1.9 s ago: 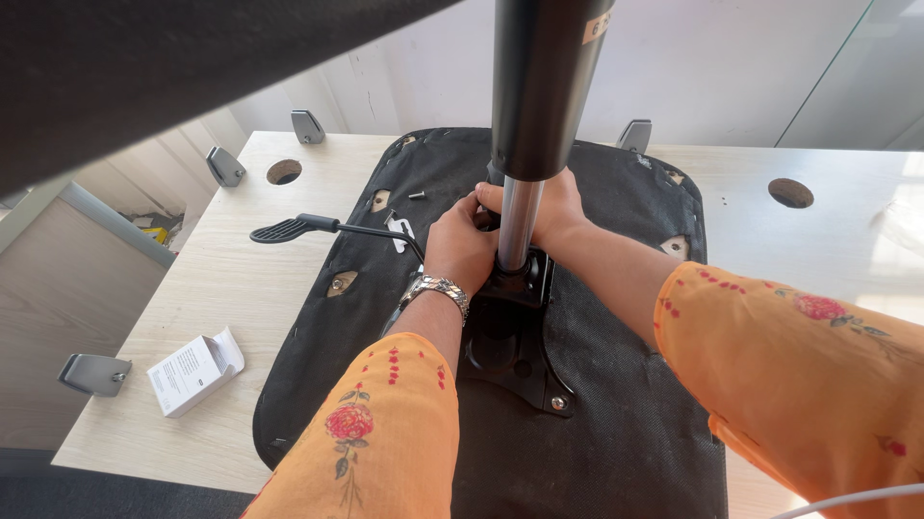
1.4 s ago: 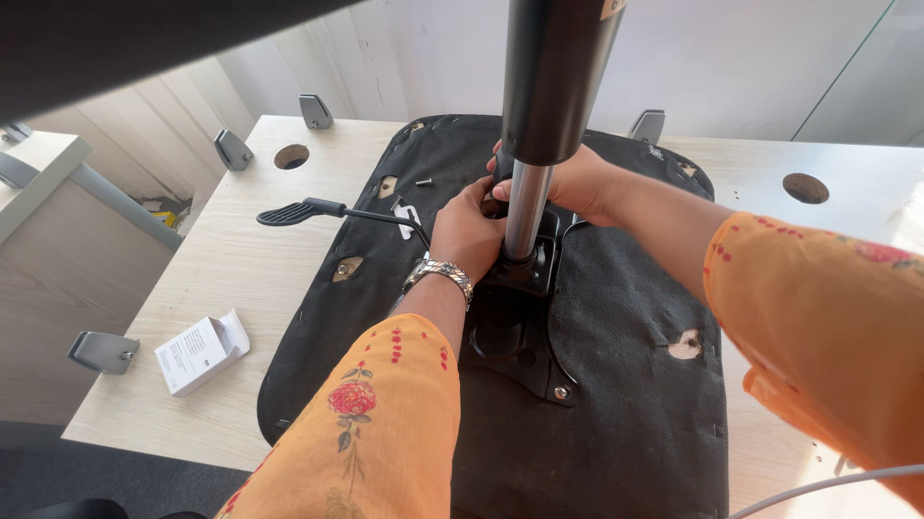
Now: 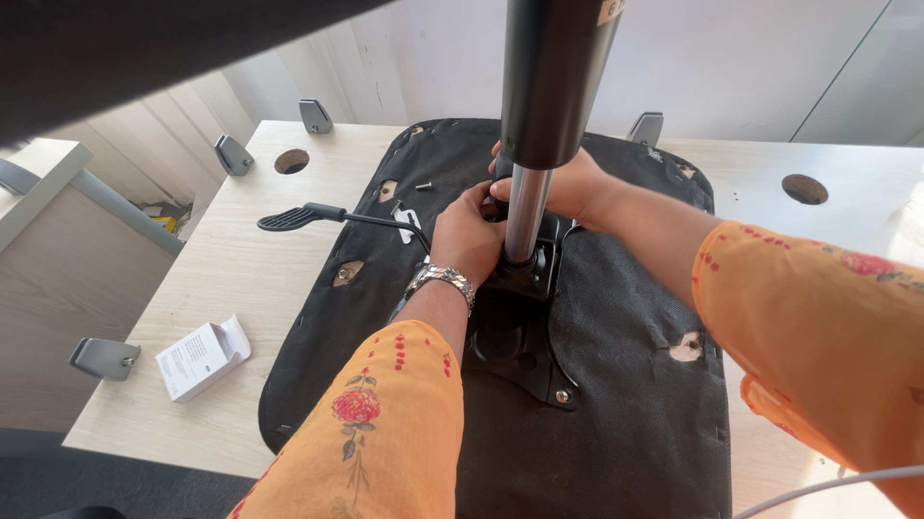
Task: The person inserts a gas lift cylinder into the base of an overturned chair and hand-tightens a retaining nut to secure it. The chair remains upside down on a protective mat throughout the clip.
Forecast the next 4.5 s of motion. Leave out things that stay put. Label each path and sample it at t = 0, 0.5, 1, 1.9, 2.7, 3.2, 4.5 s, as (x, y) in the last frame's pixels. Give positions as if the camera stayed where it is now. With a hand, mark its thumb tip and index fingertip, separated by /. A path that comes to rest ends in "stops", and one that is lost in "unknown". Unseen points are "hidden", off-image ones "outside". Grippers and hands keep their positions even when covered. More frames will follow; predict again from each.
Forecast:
black tension knob: (501, 179) (503, 179) (501, 173) (502, 179) (500, 178) (503, 176) (500, 204)
left hand: (521, 216)/(495, 186) (519, 214)/(500, 195) (532, 219)/(498, 192) (524, 220)/(496, 185) (522, 217)/(498, 190) (524, 219)/(496, 186) (516, 220)/(502, 203)
right hand: (495, 194)/(494, 160) (484, 186)/(507, 179) (491, 186)/(490, 162) (502, 200)/(485, 152) (484, 186)/(505, 188) (496, 193)/(485, 157) (490, 183)/(507, 179)

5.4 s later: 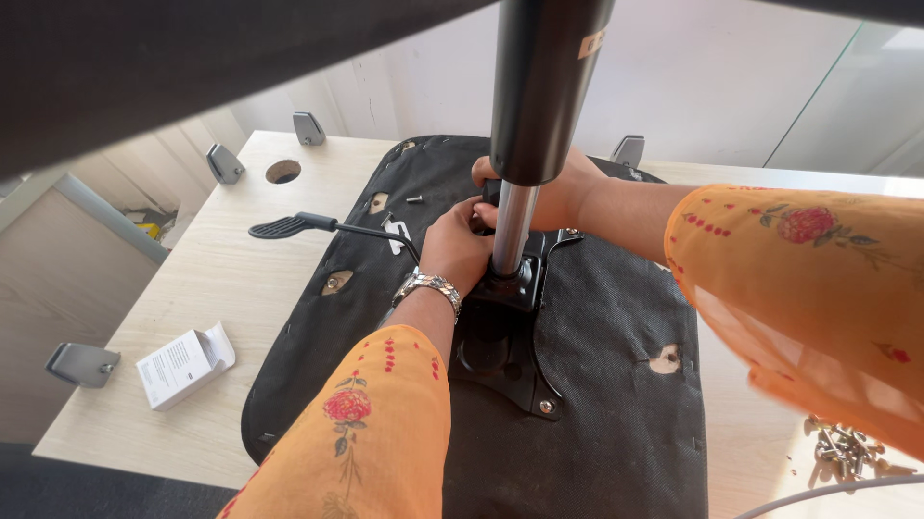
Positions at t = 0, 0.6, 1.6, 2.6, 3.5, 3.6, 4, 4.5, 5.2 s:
left hand: (518, 234)/(487, 204) (519, 235)/(487, 209) (508, 234)/(488, 210) (545, 195)/(534, 171) (568, 183)/(532, 157) (566, 183)/(532, 164) (561, 192)/(531, 174) (534, 222)/(498, 194) (517, 234)/(491, 201)
right hand: (479, 217)/(487, 185) (474, 201)/(492, 177) (470, 194)/(495, 177) (485, 226)/(520, 168) (498, 216)/(501, 210) (500, 216)/(503, 211) (498, 221)/(499, 208) (486, 216)/(473, 185) (480, 188)/(503, 183)

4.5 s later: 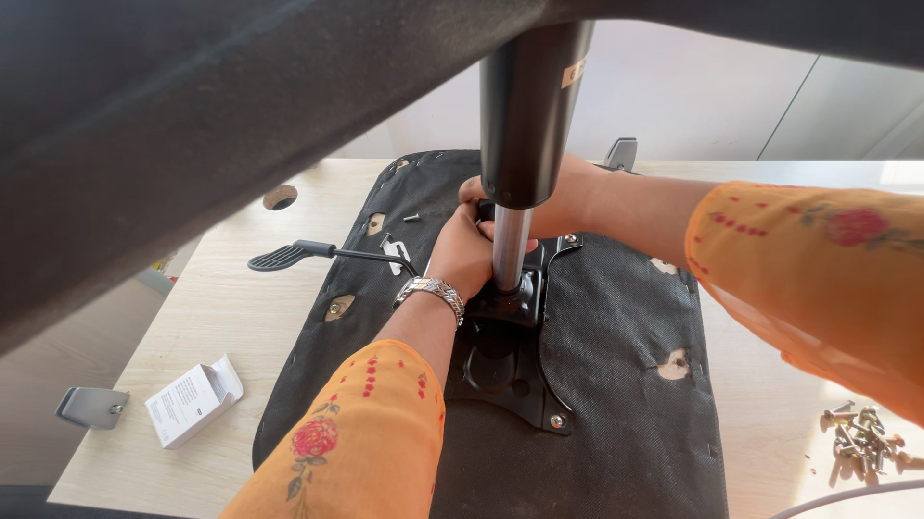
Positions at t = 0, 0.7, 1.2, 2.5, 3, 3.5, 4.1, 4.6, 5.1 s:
black tension knob: (487, 211) (485, 201) (491, 209) (492, 210) (487, 205) (491, 218) (489, 231) (490, 225) (488, 215)
left hand: (532, 235)/(495, 208) (516, 248)/(489, 216) (528, 252)/(496, 227) (530, 250)/(497, 226) (527, 252)/(492, 228) (529, 249)/(494, 227) (527, 254)/(494, 236) (529, 254)/(495, 231) (528, 254)/(488, 228)
right hand: (484, 233)/(469, 202) (477, 205)/(499, 197) (481, 219)/(487, 207) (480, 225)/(483, 201) (479, 204)/(497, 199) (485, 225)/(504, 216) (481, 215)/(494, 210) (468, 198)/(481, 186) (480, 198)/(496, 198)

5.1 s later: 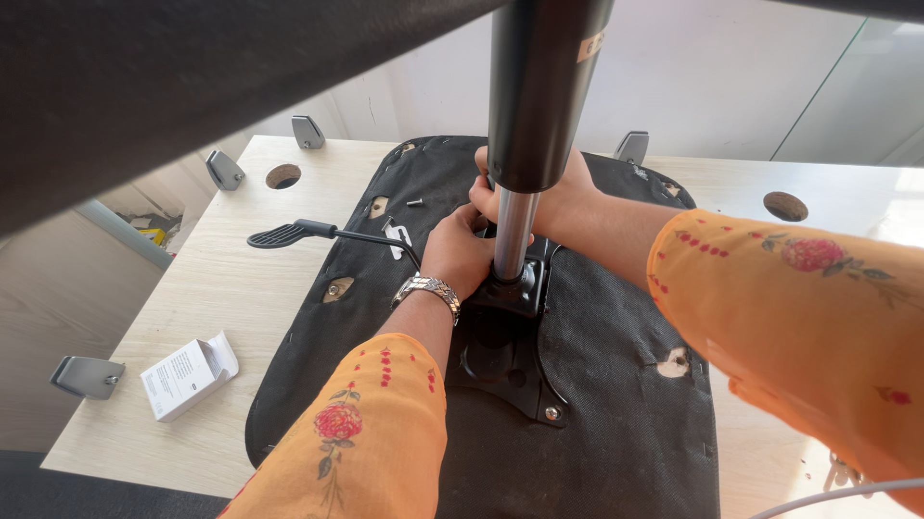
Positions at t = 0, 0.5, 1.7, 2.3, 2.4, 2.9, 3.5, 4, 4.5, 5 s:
black tension knob: (491, 202) (493, 204) (490, 216) (493, 205) (493, 211) (494, 207) (494, 195) (491, 195) (489, 226) (496, 201)
left hand: (530, 244)/(490, 216) (531, 241)/(490, 209) (507, 240)/(489, 219) (528, 241)/(488, 208) (524, 240)/(494, 216) (514, 238)/(493, 212) (515, 241)/(489, 216) (516, 241)/(493, 218) (514, 240)/(493, 213) (543, 235)/(506, 211)
right hand: (483, 184)/(500, 186) (483, 178)/(500, 180) (480, 202)/(513, 205) (485, 212)/(487, 197) (481, 215)/(483, 203) (478, 190)/(491, 191) (479, 203)/(489, 195) (479, 199)/(494, 193) (471, 170)/(489, 183) (482, 145)/(475, 167)

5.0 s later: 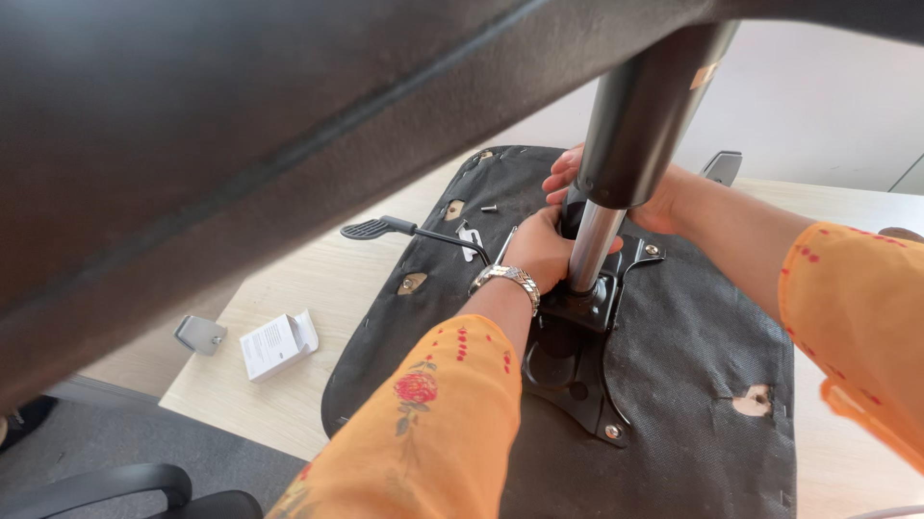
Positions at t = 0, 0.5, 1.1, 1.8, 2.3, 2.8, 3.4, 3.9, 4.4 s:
black tension knob: (573, 213) (572, 213) (571, 213) (569, 229) (569, 215) (564, 222) (566, 228) stops
left hand: (620, 250)/(581, 223) (596, 241)/(560, 213) (585, 243)/(563, 199) (588, 247)/(565, 227) (597, 257)/(571, 233) (591, 250)/(568, 225) stops
right hand: (566, 158)/(556, 178) (579, 155)/(569, 175) (585, 168)/(574, 179) (572, 231)/(561, 213) (557, 210)/(567, 204) (553, 189)/(574, 202) (567, 232)/(568, 220) (553, 217)/(574, 211) (556, 199)/(572, 203)

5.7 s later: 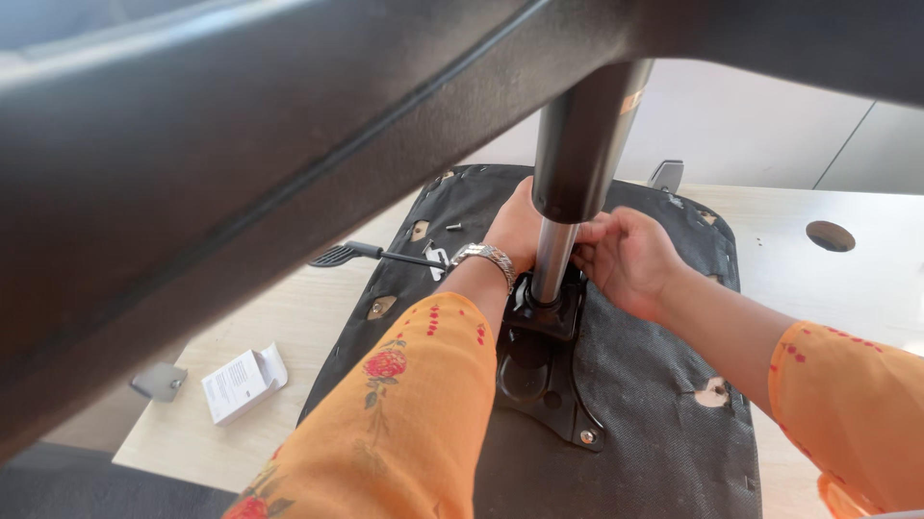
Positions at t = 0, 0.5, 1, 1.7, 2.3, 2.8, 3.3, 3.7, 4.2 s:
left hand: (595, 227)/(563, 191) (586, 223)/(564, 192) (582, 230)/(567, 198) (569, 205)/(563, 188) (580, 224)/(571, 201) (557, 214)/(534, 187) (578, 248)/(559, 229) (584, 269)/(547, 236) (581, 264)/(545, 229)
right hand: (594, 230)/(589, 233) (538, 263)/(538, 244) (535, 248)/(554, 234) (532, 243)/(527, 226) (544, 238)/(545, 232) (546, 209)/(532, 192) (522, 232)/(511, 212) (526, 230)/(538, 218) (523, 218)/(540, 217)

